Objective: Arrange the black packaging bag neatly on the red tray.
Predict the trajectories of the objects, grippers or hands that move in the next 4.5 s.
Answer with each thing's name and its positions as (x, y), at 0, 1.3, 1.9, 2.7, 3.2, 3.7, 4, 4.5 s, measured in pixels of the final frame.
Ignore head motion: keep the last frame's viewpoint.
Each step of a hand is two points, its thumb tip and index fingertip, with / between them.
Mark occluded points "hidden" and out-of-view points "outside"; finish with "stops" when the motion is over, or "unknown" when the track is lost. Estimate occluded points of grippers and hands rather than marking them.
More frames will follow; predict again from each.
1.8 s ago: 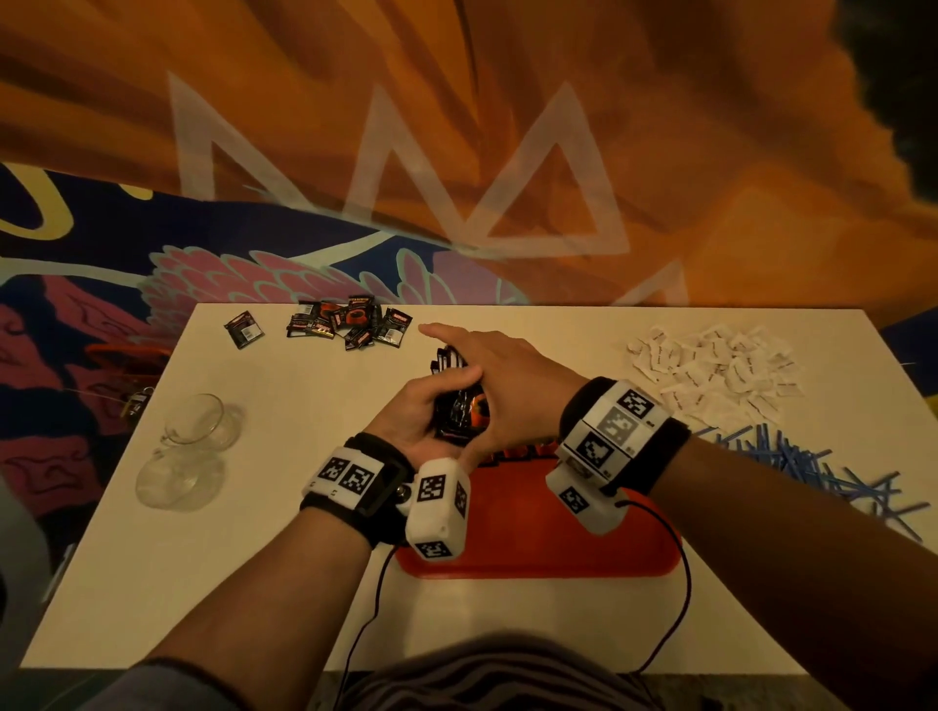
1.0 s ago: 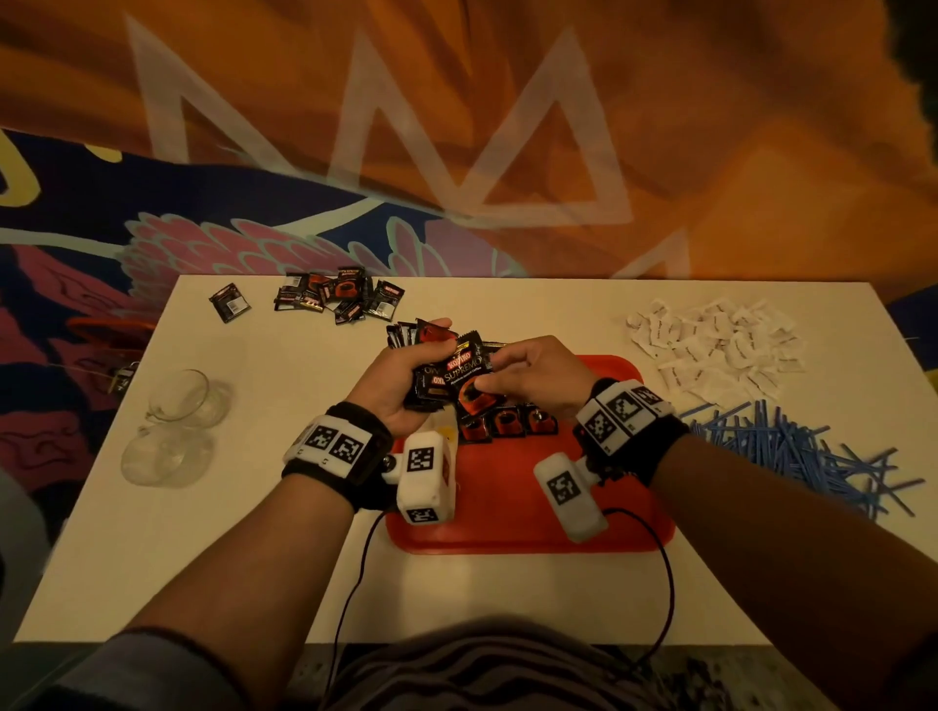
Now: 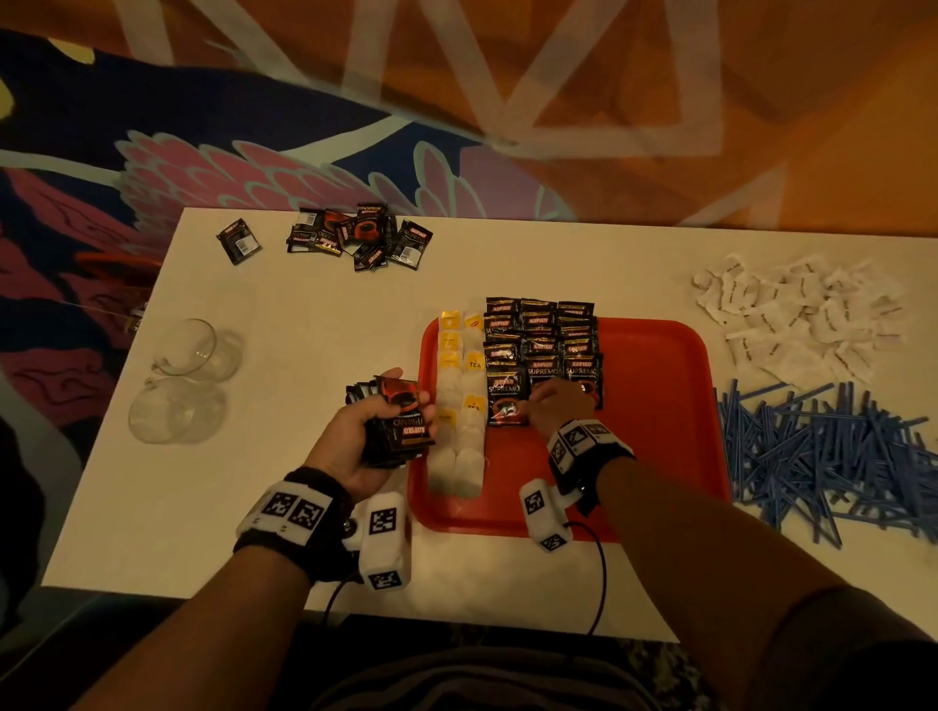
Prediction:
first stack of black sachets: (393, 421) (462, 341) (466, 365) hidden hidden (493, 367) (489, 386) (524, 355)
black coffee sachet: (507, 399) (514, 422) (514, 422) (507, 406) (510, 404) (521, 408) stops
black coffee sachet: hidden (526, 377) (514, 390) (544, 401) (546, 400) (561, 407) stops
black coffee sachet: hidden hidden hidden hidden hidden (550, 355) (611, 329) (623, 372)
left hand: (401, 411)/(413, 375) (494, 356)/(490, 323) (501, 359)/(492, 343) (485, 457)/(513, 408) (498, 413)/(503, 369) (537, 354)/(525, 348) (497, 315)/(519, 347) (561, 323)/(558, 323)
right hand: (521, 402)/(532, 398) (527, 374)/(533, 360) (529, 403)/(535, 397) (555, 405)/(568, 400) (564, 398)/(576, 399) (517, 387)/(525, 370) (569, 335)/(572, 322) (561, 355)/(566, 346)

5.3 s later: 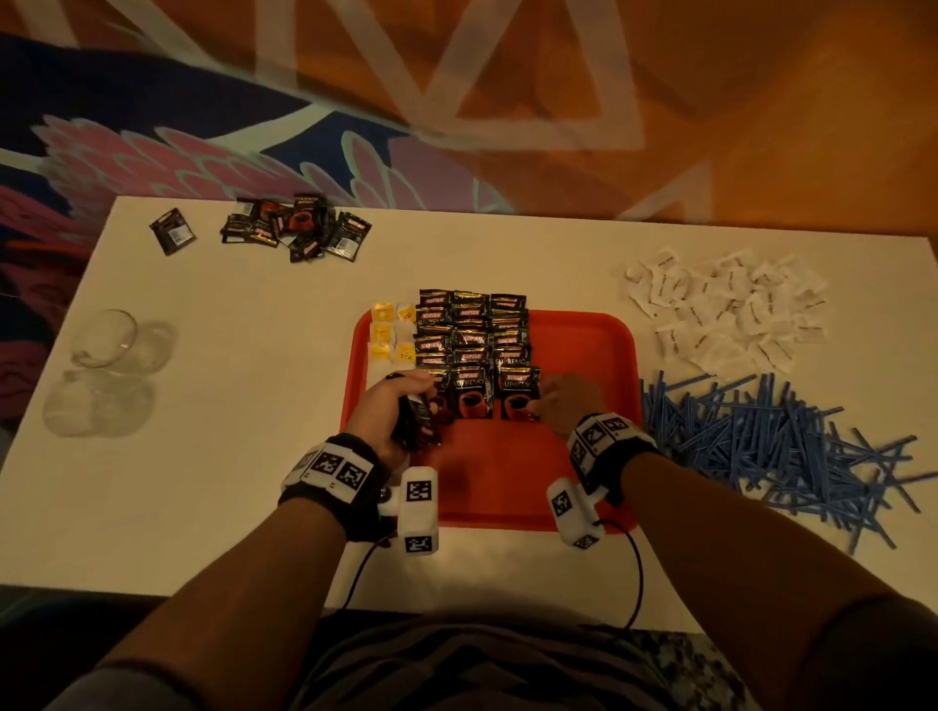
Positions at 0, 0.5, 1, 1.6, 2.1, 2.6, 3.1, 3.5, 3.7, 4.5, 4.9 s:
first stack of black sachets: (412, 418) (411, 428) (429, 399) (400, 392) (378, 408) (361, 441) (333, 447) (355, 438) (376, 427) (391, 397) (397, 411)
black coffee sachet: (516, 393) (509, 390) (484, 406) (484, 406) hidden hidden hidden hidden hidden hidden hidden
black coffee sachet: hidden hidden hidden (437, 373) (422, 385) (431, 413) stops
left hand: (430, 385)/(429, 379) (423, 396)/(422, 386) (449, 381)/(442, 357) (432, 348)/(432, 354) (417, 353)/(416, 367) (392, 381)/(390, 397) (356, 399)/(351, 413) (361, 430)/(373, 397) (383, 408)/(386, 381) (419, 353)/(413, 360) (429, 353)/(433, 361)
right hand: (526, 399)/(542, 404) (517, 395)/(532, 389) (487, 370)/(498, 382) (470, 359)/(452, 355) (431, 387)/(436, 392) (445, 415)/(451, 419) (443, 409)/(461, 399) (447, 398)/(467, 394) (422, 390)/(440, 399) (464, 363)/(445, 357) (435, 391)/(441, 387)

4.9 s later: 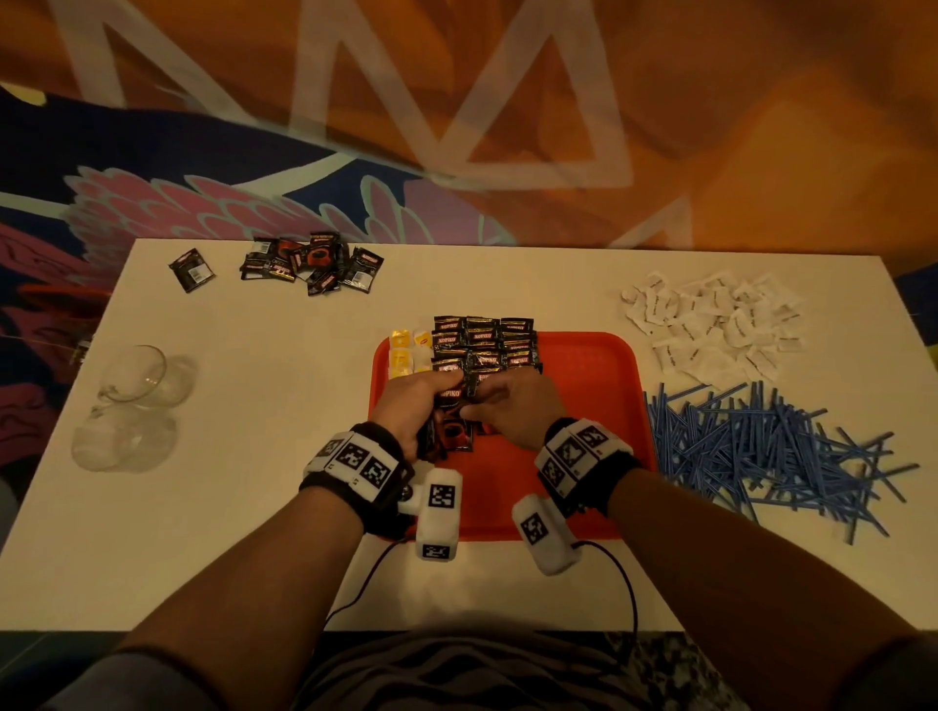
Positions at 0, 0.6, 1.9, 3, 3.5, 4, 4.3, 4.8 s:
first stack of black sachets: (429, 428) (416, 472) (440, 446) hidden hidden (451, 407) (451, 410) (461, 421)
black coffee sachet: (457, 399) (498, 420) (491, 430) stops
black coffee sachet: hidden hidden (465, 411) (536, 420) (532, 421) (527, 423) stops
left hand: (457, 372)/(461, 380) (435, 427)/(444, 415) (470, 404)/(467, 399) (491, 423)/(482, 429) (489, 446)/(483, 424) (489, 442)/(473, 419) (483, 444)/(468, 417) (473, 433)/(466, 419)
right hand: (464, 408)/(469, 404) (507, 429)/(517, 422) (481, 415)/(482, 415) (550, 414)/(551, 411) (540, 412)/(546, 409) (536, 416)/(553, 403) (534, 422)/(548, 410) (545, 412)/(561, 404)

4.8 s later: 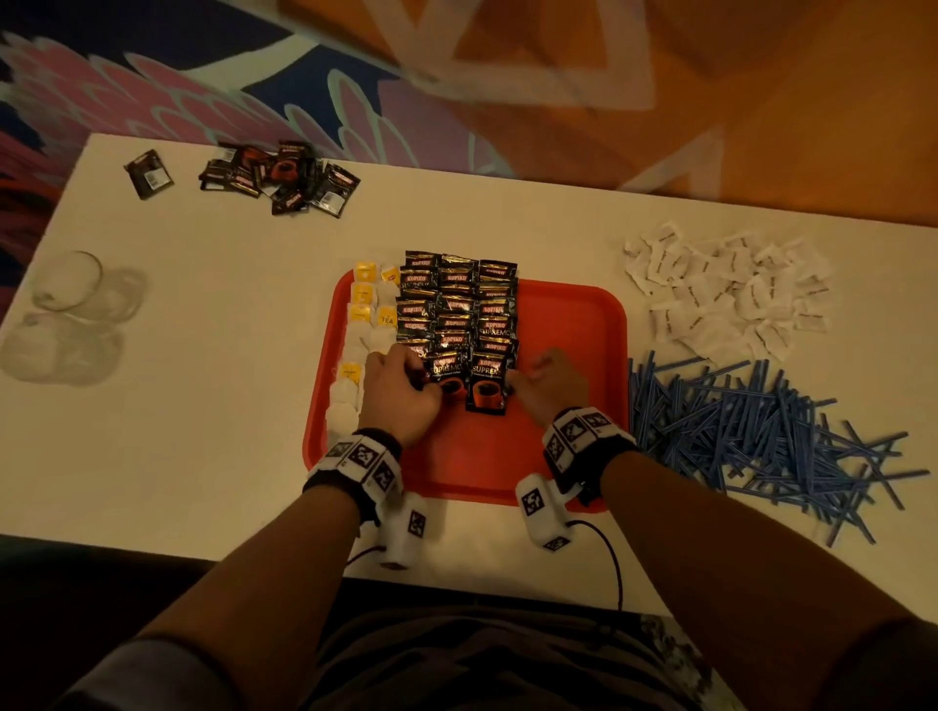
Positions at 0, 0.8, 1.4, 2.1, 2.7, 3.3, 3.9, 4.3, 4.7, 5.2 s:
first stack of black sachets: (415, 369) (395, 382) (346, 382) (315, 410) (320, 404) (338, 356) (347, 374) hidden hidden hidden
black coffee sachet: hidden (449, 341) (383, 356) (406, 386) (401, 384) (380, 394) (380, 394) (380, 394) (380, 394) (398, 383)
black coffee sachet: hidden hidden hidden hidden hidden (406, 321) (393, 353) (401, 371) (428, 391) (449, 390)
left hand: (427, 384)/(421, 368) (409, 292)/(436, 347) (387, 317)/(388, 330) (334, 370)/(340, 370) (322, 394)/(348, 365) (362, 303)/(376, 350) (383, 315)/(386, 323) (388, 342)/(382, 340) (378, 356)/(389, 356) (387, 400)/(409, 388)
right hand: (511, 369)/(532, 362) (472, 340)/(452, 328) (400, 368)/(407, 361) (422, 398)/(434, 392) (422, 391)/(438, 390) (425, 336)/(425, 321) (396, 357)/(404, 357) (404, 389)/(416, 376) (437, 401)/(445, 395) (454, 397)/(470, 395)

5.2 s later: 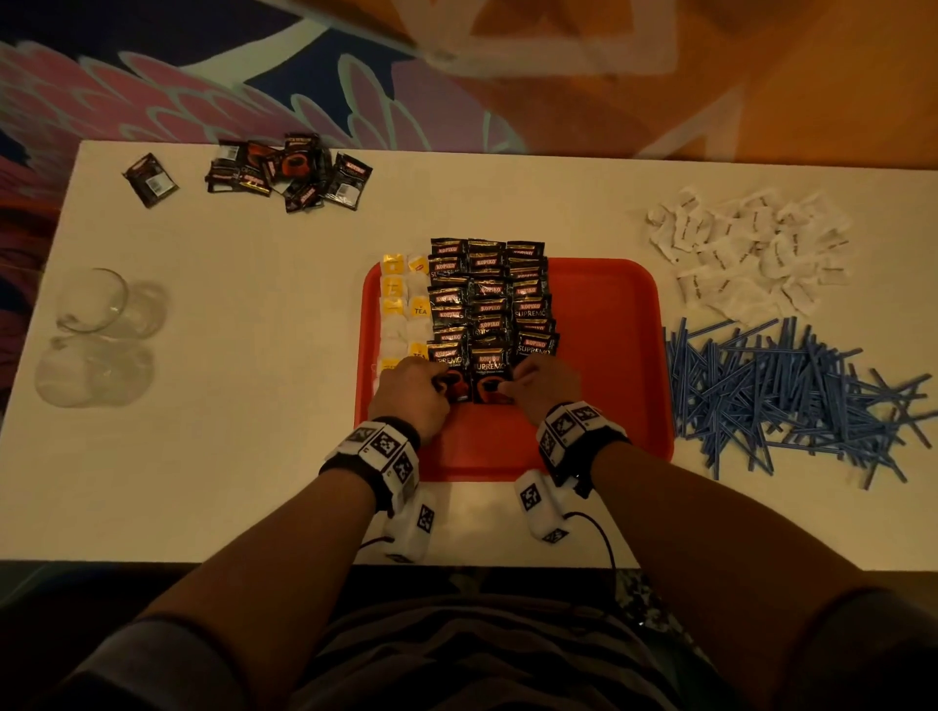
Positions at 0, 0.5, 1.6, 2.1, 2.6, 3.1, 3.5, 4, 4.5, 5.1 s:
black coffee sachet: hidden hidden (481, 338) (503, 356) (533, 376) stops
second stack of black sachets: (315, 173) (315, 173) (315, 173) (315, 173) (315, 173) (315, 173) (315, 173) (315, 173) (315, 166) (300, 285)
left hand: (433, 391)/(452, 377) (426, 368)/(439, 360) (476, 313)/(474, 311) (489, 316)/(490, 318) (480, 384)/(455, 366) (485, 390)/(468, 364) (487, 393)/(468, 366) (451, 342)/(430, 327) (351, 218)/(339, 174) (307, 342)/(325, 299)
right hand: (497, 382)/(512, 378) (502, 379)/(519, 374) (494, 341)/(503, 322) (516, 369)/(516, 358) (538, 388)/(552, 383) (538, 371)/(555, 353) (539, 363)/(554, 347) (535, 346)/(557, 332) (459, 333)/(465, 315) (330, 333)/(339, 324)

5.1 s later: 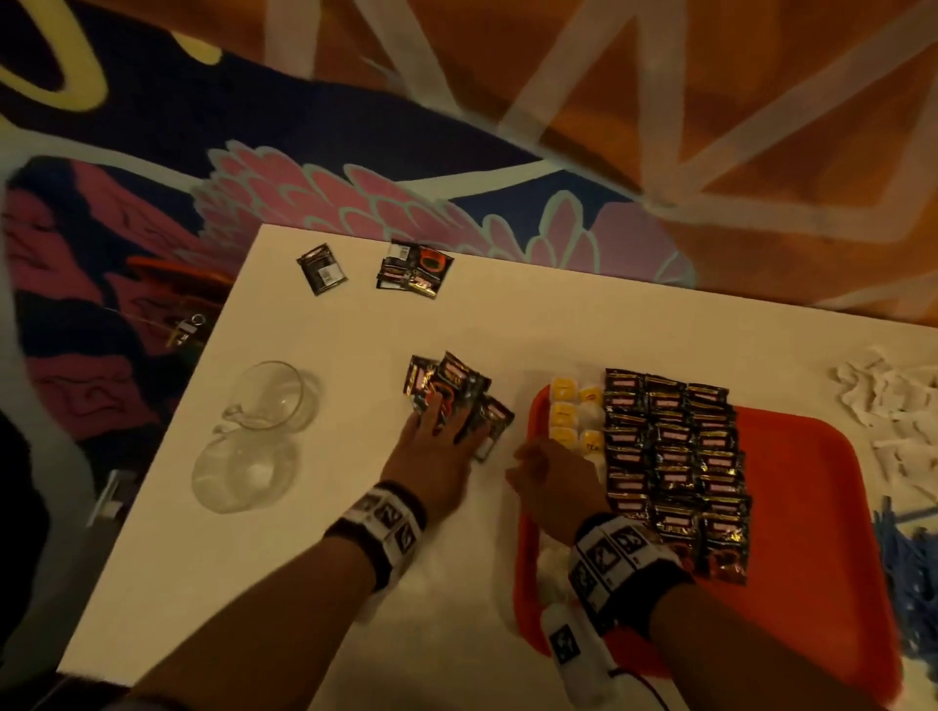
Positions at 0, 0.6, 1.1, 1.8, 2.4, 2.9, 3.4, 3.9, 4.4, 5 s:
second stack of black sachets: (456, 393) (436, 432) (442, 446) (458, 468) (475, 486) (545, 497) (705, 566) (826, 594) (873, 571) (894, 577)
left hand: (468, 463)/(488, 416) (416, 443)/(398, 382) (438, 470)/(423, 432) (468, 489)/(444, 455) (487, 485)/(514, 487) (498, 407)/(604, 471) (774, 515)/(777, 515) (879, 586)/(884, 555) (882, 562)/(929, 528) (899, 482)/(937, 487)
right hand: (510, 465)/(517, 455) (458, 497)/(469, 447) (452, 460)/(456, 440) (446, 472)/(452, 446) (476, 469)/(485, 443) (555, 486)/(576, 428) (674, 560)/(644, 435) (812, 603)/(801, 439) (831, 669)/(810, 517) (884, 688)/(864, 474)

